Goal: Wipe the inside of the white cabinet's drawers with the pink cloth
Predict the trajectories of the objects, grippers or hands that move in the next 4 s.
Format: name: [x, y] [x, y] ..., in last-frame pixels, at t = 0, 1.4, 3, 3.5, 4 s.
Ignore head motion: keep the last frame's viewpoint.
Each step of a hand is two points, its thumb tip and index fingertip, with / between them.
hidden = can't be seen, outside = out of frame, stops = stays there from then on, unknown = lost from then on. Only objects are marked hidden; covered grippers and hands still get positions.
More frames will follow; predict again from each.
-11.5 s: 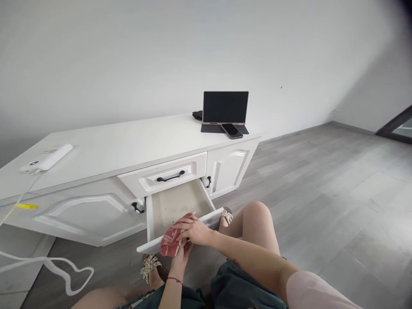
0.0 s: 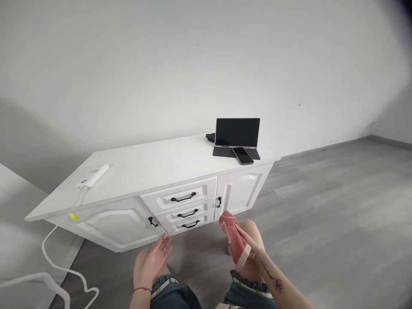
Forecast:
pink cloth: [234, 238] [256, 230] [166, 227] [161, 198] [167, 195]
white drawer with black handle: [183, 196] [185, 212] [193, 242] stops
left hand: [163, 242]/[165, 235] [186, 220]/[183, 222] [186, 249]/[186, 256] stops
right hand: [234, 225]/[234, 237] [241, 221]/[250, 229] [175, 227]/[167, 233] [164, 199]/[162, 198] [171, 197]/[171, 196]

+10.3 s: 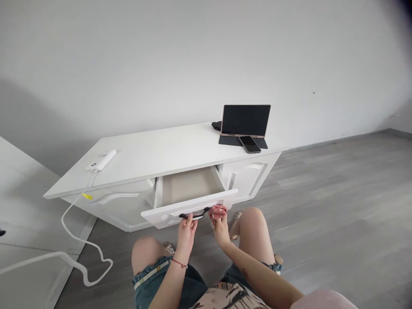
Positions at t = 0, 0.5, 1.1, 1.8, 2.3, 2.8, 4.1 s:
pink cloth: [218, 211] [208, 215] [203, 205] [166, 217] [169, 222] [204, 212] [197, 206]
left hand: [192, 214]/[189, 220] [192, 214]/[190, 218] [192, 215]/[190, 216] [187, 226]/[189, 220] [185, 252]/[182, 251] [191, 215]/[189, 216] [193, 213]/[190, 213]
right hand: [214, 220]/[213, 210] [202, 226]/[203, 213] [201, 214]/[195, 212] [171, 230]/[166, 228] [168, 236]/[170, 233] [192, 228]/[190, 226] [192, 218]/[187, 212]

